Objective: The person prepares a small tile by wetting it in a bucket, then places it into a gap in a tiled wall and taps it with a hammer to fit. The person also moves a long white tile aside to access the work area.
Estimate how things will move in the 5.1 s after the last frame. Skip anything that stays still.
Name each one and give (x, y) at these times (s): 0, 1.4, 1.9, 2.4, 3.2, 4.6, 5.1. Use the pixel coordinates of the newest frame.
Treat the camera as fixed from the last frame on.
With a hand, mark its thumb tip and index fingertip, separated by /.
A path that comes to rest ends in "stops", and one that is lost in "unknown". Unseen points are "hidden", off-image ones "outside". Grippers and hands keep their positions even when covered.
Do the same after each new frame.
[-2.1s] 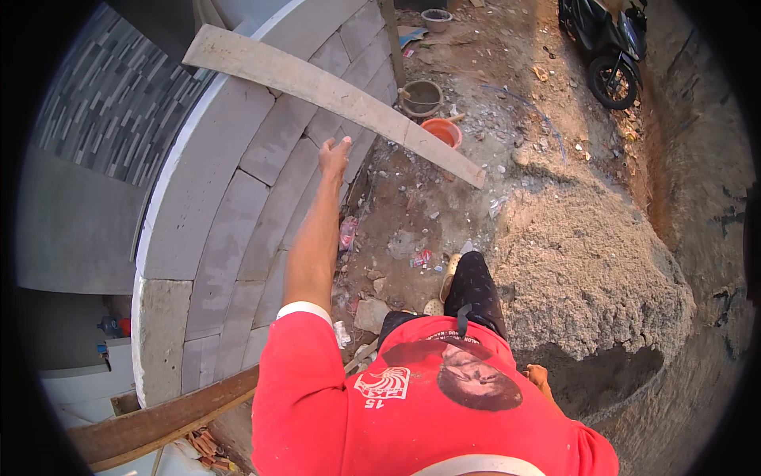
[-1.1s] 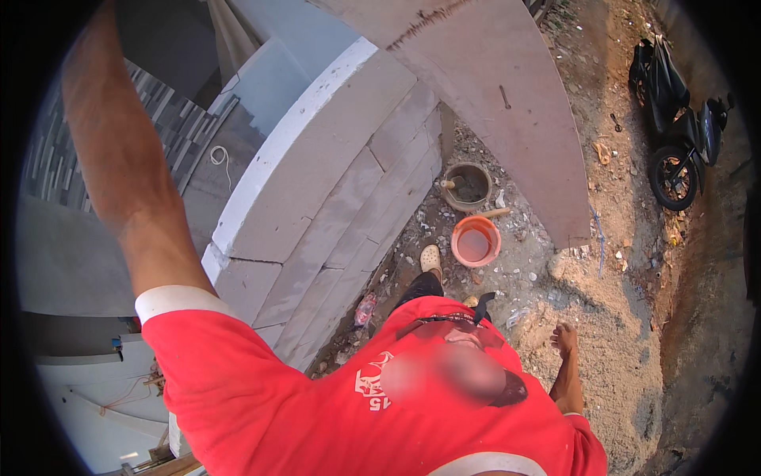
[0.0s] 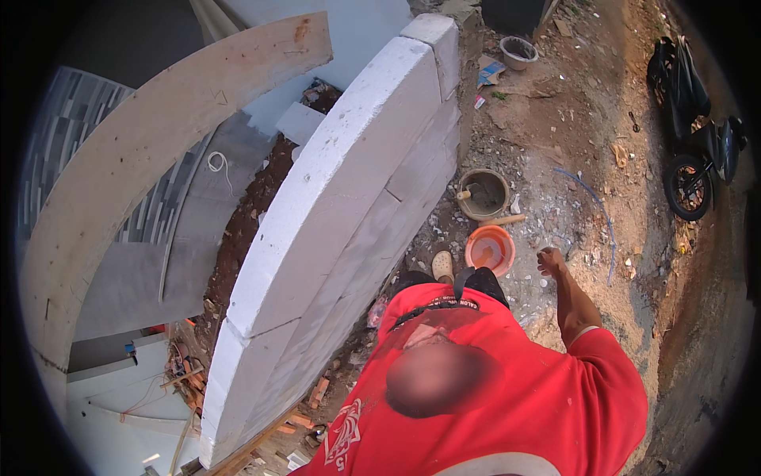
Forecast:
long off-white tile plank: (128, 161) hidden hidden hidden (268, 63) stops
orange plastic bucket: (490, 251) (490, 251) (491, 248) (488, 255) (423, 339) (314, 428) (282, 438)
right hand: (538, 251)/(537, 255) (559, 296)/(556, 299) (496, 265)/(497, 253) (484, 268)/(483, 273) (410, 349)/(415, 353) (288, 421)/(291, 423) (194, 462)/(193, 459)

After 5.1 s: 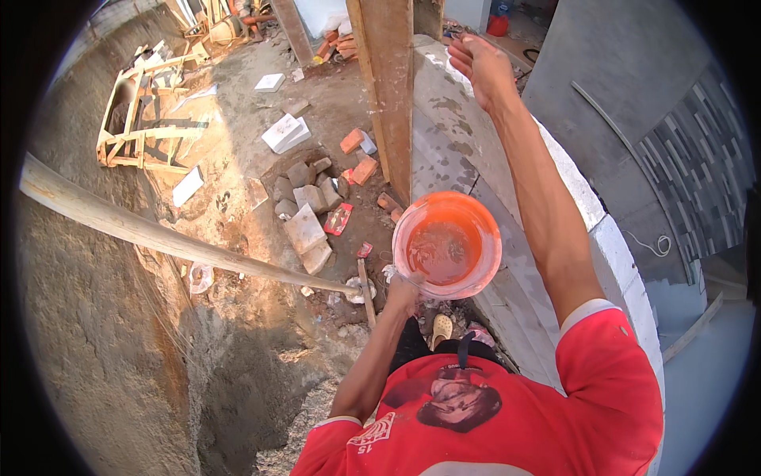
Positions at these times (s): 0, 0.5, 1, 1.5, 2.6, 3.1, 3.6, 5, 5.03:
orange plastic bucket: (447, 245) (431, 206) (413, 182) (418, 185) (414, 190) (420, 213) (417, 200) (419, 220) (420, 219)
left hand: (422, 273)/(422, 271) (407, 232)/(404, 229) (385, 212)/(388, 206) (391, 212)/(391, 210) (388, 221)/(391, 215) (395, 243)/(398, 236) (394, 231)/(395, 220) (396, 249)/(396, 236) (397, 249)/(396, 235)
right hand: (468, 41)/(461, 38) (429, 207)/(421, 209) (435, 10)/(431, 18) (410, 177)/(407, 182) (439, 81)/(429, 81) (418, 187)/(409, 187) outside/(420, 3) outside outside/(436, 4)

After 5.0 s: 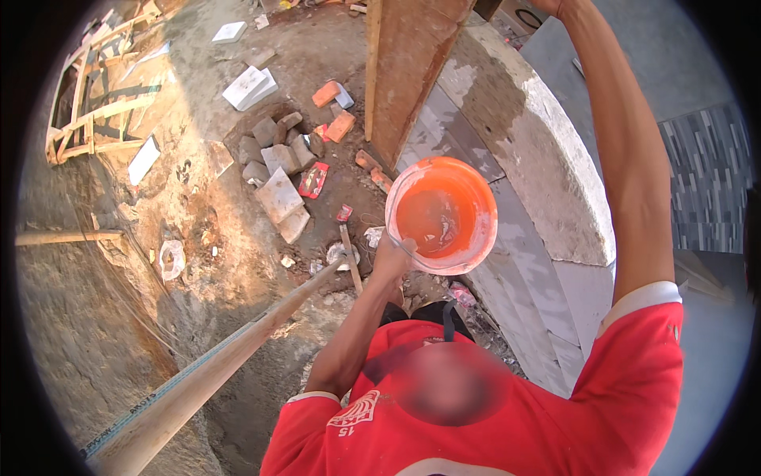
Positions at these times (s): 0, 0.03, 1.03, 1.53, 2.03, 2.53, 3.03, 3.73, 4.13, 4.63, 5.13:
orange plastic bucket: (441, 215) (442, 214) (445, 200) (449, 203) (452, 211) (448, 201) (451, 207) (450, 220) (449, 215) stops
left hand: (412, 241)/(408, 223) (412, 242)/(408, 222) (416, 228)/(409, 207) (419, 232)/(414, 210) (421, 235)/(413, 214) (420, 229)/(413, 208) (423, 233)/(413, 212) (422, 242)/(412, 221) (420, 239)/(412, 217) stops
right hand: outside outside outside (498, 90)/(485, 93) (437, 186)/(438, 194) outside (441, 193)/(437, 196) (522, 9)/(503, 12) outside (438, 206)/(432, 206) (507, 29)/(490, 35)

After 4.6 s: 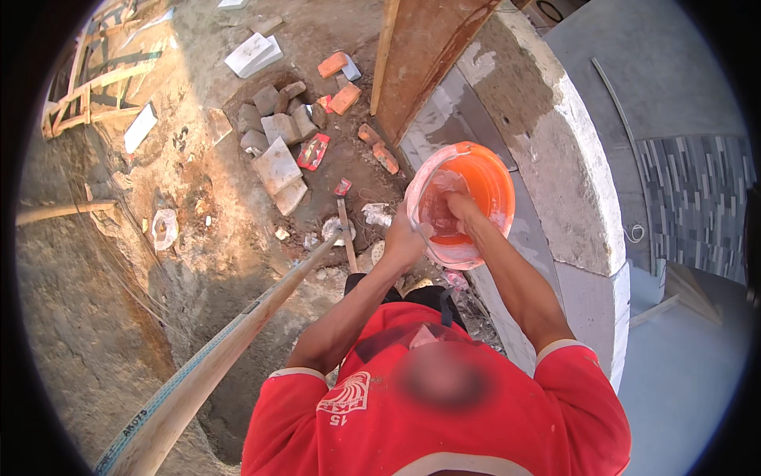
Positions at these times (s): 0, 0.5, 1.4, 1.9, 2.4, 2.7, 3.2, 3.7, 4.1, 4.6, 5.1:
orange plastic bucket: (460, 206) (458, 202) (459, 213) (437, 214) (450, 217) (446, 222) (425, 164) (441, 202) (449, 194) (444, 192) (446, 202)
left hand: (427, 228)/(418, 200) (425, 224)/(418, 201) (424, 237)/(414, 209) (411, 236)/(401, 216) (419, 241)/(408, 217) (418, 240)/(409, 220) (401, 197)/(393, 180) (407, 227)/(401, 202) (415, 220)/(411, 196) (410, 220)/(404, 195) (408, 226)/(399, 200)
right hand: (443, 195)/(436, 194) (539, 23)/(520, 26) (442, 205)/(433, 208) (489, 71)/(479, 72) (435, 207)/(428, 210) (443, 181)/(433, 182) (441, 136)/(433, 133) (430, 189)/(422, 189) (498, 88)/(483, 89) outside/(519, 4) (422, 187)/(415, 190)

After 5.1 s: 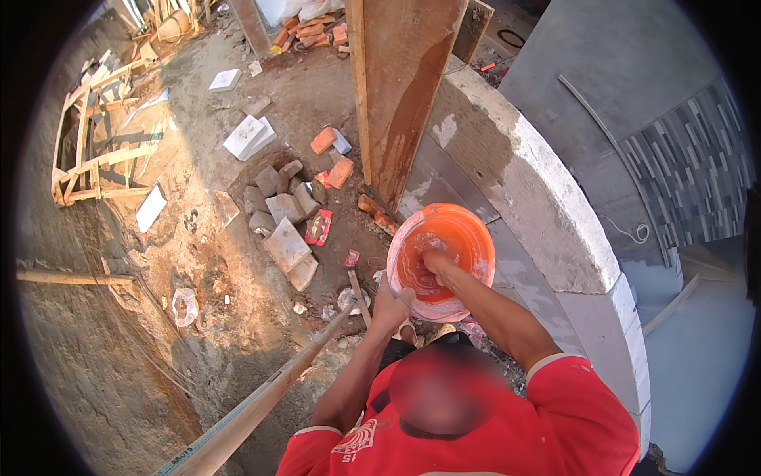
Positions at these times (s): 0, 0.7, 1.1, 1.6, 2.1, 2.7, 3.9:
orange plastic bucket: (441, 262) (432, 263) (397, 256) (313, 242) (273, 177) (284, 56) (423, 19)
left hand: (409, 290)/(399, 267) (405, 293)/(396, 269) (380, 293)/(371, 277) (321, 284)/(312, 276) (273, 208)/(260, 212) (264, 68)/(266, 67) outside/(402, 8)
right hand: (421, 251)/(414, 254) outside (490, 111)/(482, 103) (398, 206)/(394, 198) (338, 147)/(339, 146) (345, 43)/(350, 43) (394, 15)/(401, 12)

